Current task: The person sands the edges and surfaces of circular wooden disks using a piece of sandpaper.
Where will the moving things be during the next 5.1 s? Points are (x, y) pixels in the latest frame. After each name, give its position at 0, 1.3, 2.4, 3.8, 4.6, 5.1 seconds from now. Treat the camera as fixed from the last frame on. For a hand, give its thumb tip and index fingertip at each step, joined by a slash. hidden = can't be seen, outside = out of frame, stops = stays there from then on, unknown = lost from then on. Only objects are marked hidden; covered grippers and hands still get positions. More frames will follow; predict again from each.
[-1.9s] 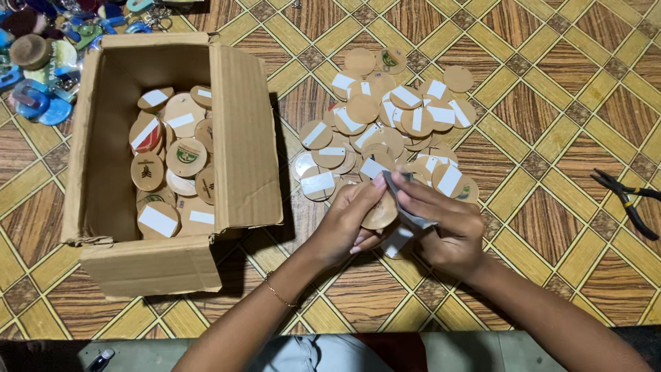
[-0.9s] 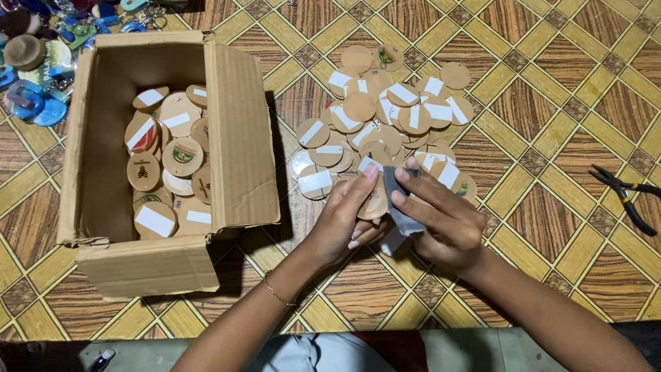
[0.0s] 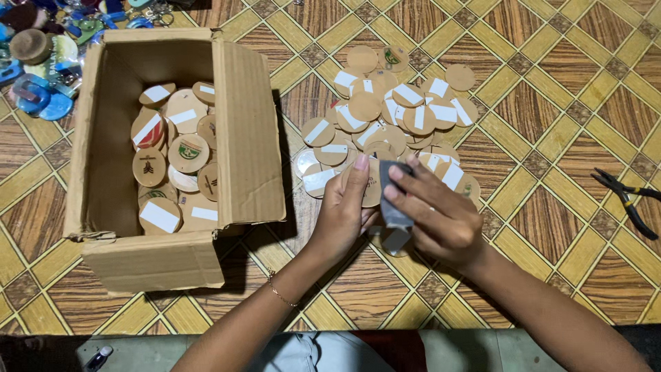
round wooden disk with printed logo: (367, 186) (384, 172) (403, 202) hidden hidden hidden
folded gray sandpaper: (396, 194) (400, 204) (418, 179) (408, 186) (404, 184) (409, 180)
left hand: (364, 160)/(384, 195) (368, 165)/(388, 174) (395, 185)/(420, 200) (390, 193)/(394, 189) (388, 197)/(388, 183) (394, 196)/(397, 187)
right hand: (401, 214)/(383, 196) (412, 214)/(388, 205) (421, 185)/(407, 171) (412, 202)/(398, 187) (421, 200)/(396, 183) (415, 194)/(401, 176)

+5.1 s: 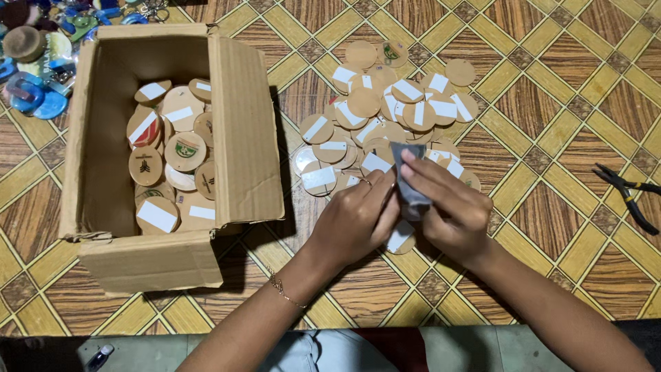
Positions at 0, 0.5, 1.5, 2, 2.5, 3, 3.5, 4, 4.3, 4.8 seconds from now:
folded gray sandpaper: (410, 178) (402, 184) (406, 178) (404, 179) (415, 159) (414, 192) (414, 183) (402, 193) (408, 185) (386, 207)
left hand: (394, 193)/(397, 184) (387, 201)/(391, 193) (392, 198)/(396, 200) (390, 202)/(393, 202) (392, 181)/(405, 165) (397, 192)/(402, 177) (394, 199)/(391, 194) (388, 202)/(391, 194) (392, 200)/(387, 200) (402, 202)/(404, 183)
right hand: (416, 192)/(401, 173) (406, 202)/(391, 185) (414, 191)/(398, 178) (414, 199)/(396, 177) (424, 176)/(413, 163) (414, 211)/(404, 197) (418, 201)/(407, 185) (418, 215)/(395, 202) (418, 209)/(400, 188) (402, 215)/(374, 218)

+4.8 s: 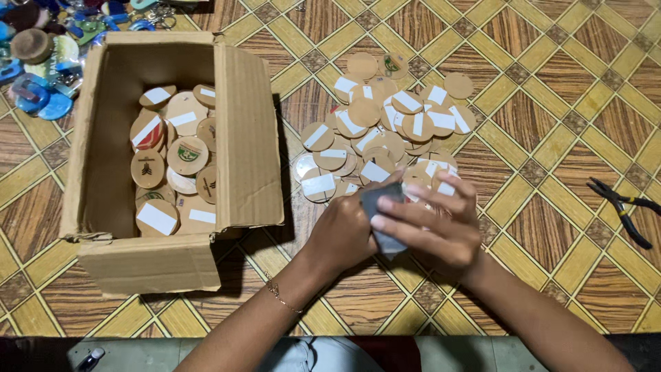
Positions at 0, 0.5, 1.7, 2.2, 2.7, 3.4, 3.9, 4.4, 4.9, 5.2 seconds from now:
round wooden disk with printed logo: hidden hidden (387, 215) (395, 188) (386, 194) (400, 199) (375, 183) (367, 190) (364, 196) (367, 196)
folded gray sandpaper: (385, 215) (402, 199) (406, 191) (422, 174) (418, 191) (431, 198) (432, 197) (403, 207) (399, 212) (393, 221)
left hand: (400, 210)/(403, 191) (386, 207)/(382, 212) (399, 212)/(380, 224) (387, 194)/(393, 186) (376, 195)/(402, 147) (389, 200)/(416, 187) (375, 183)/(386, 162) (368, 176)/(383, 205) (371, 170)/(383, 212) (370, 179)/(381, 212)
right hand: (401, 223)/(373, 225) (414, 218)/(391, 205) (423, 196)/(395, 191) (438, 174)/(425, 168) (417, 214)/(413, 198) (417, 207)/(422, 199) (418, 222)/(420, 204) (411, 221)/(391, 208) (400, 230)/(384, 213) (397, 246)/(383, 225)

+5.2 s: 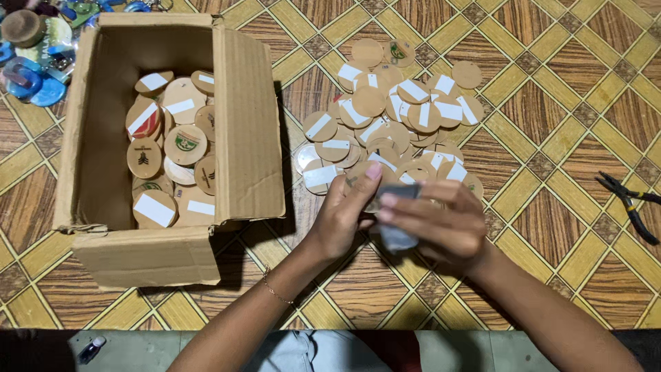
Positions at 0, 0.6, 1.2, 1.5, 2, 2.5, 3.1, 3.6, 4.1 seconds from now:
round wooden disk with printed logo: (371, 189) (372, 193) (387, 198) (385, 212) (388, 208) (382, 217) (390, 213) hidden hidden
folded gray sandpaper: (398, 215) (408, 206) (421, 186) (407, 197) (411, 189) (402, 201) (416, 189) (398, 215) (398, 217)
left hand: (375, 171)/(385, 206) (379, 174)/(383, 214) (404, 192)/(388, 223) (398, 216)/(379, 223) (397, 209)/(388, 215) (394, 220)/(382, 217) (401, 212)/(390, 217) (395, 223)/(378, 221) (404, 216)/(389, 216)
right hand: (401, 240)/(388, 219) (413, 213)/(394, 210) (423, 192)/(405, 182) (423, 204)/(387, 198) (420, 195)/(393, 188) (415, 212)/(386, 202) (421, 210)/(402, 191) (409, 238)/(387, 220) (406, 234)/(384, 221)

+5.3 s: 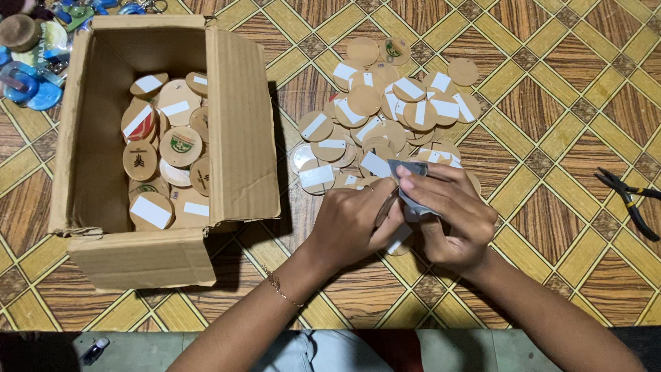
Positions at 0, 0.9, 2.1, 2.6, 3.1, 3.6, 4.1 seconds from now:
round wooden disk with printed logo: (385, 209) hidden (363, 194) (363, 191) stops
folded gray sandpaper: (413, 188) (379, 237) (386, 211) (390, 207) (388, 205) (383, 212) (388, 202)
left hand: (400, 198)/(389, 206) (396, 205)/(387, 198) (363, 159)/(363, 204) (352, 157)/(348, 201) (355, 157)/(353, 200) (356, 156)/(352, 197) (357, 154)/(364, 195)
right hand: (413, 206)/(400, 190) (392, 247)/(366, 238) (393, 231)/(377, 208) (390, 220)/(375, 207) (396, 214)/(371, 201) (386, 228)/(370, 215) (395, 216)/(373, 202)

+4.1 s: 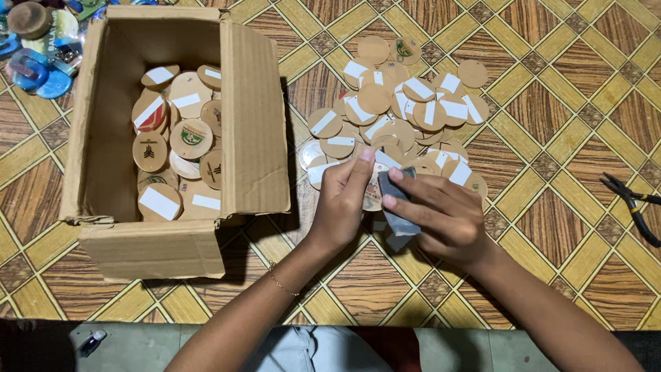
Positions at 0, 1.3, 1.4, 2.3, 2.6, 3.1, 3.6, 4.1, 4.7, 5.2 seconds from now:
round wooden disk with printed logo: (373, 187) (383, 186) (378, 178) (385, 174) (380, 172) (380, 164) (379, 160) (377, 151) (380, 151) (384, 153)
folded gray sandpaper: (399, 202) (417, 157) (426, 156) (419, 160) (408, 174) (398, 182) (394, 185) (388, 180) stops
left hand: (368, 153)/(374, 193) (374, 155)/(395, 188) (363, 149)/(386, 166) (384, 153)/(388, 138) (376, 149)/(381, 136) (373, 145)/(379, 133) (369, 143)/(373, 132) (354, 145)/(358, 135) (362, 146)/(362, 140) (362, 150)/(363, 140)
right hand: (405, 215)/(383, 201) (424, 173)/(412, 151) (431, 171)/(422, 149) (422, 174)/(403, 159) (409, 185)/(392, 169) (389, 201)/(382, 182) (390, 197)/(376, 183) (382, 205)/(374, 178) (394, 192)/(375, 176) (379, 199)/(366, 177)

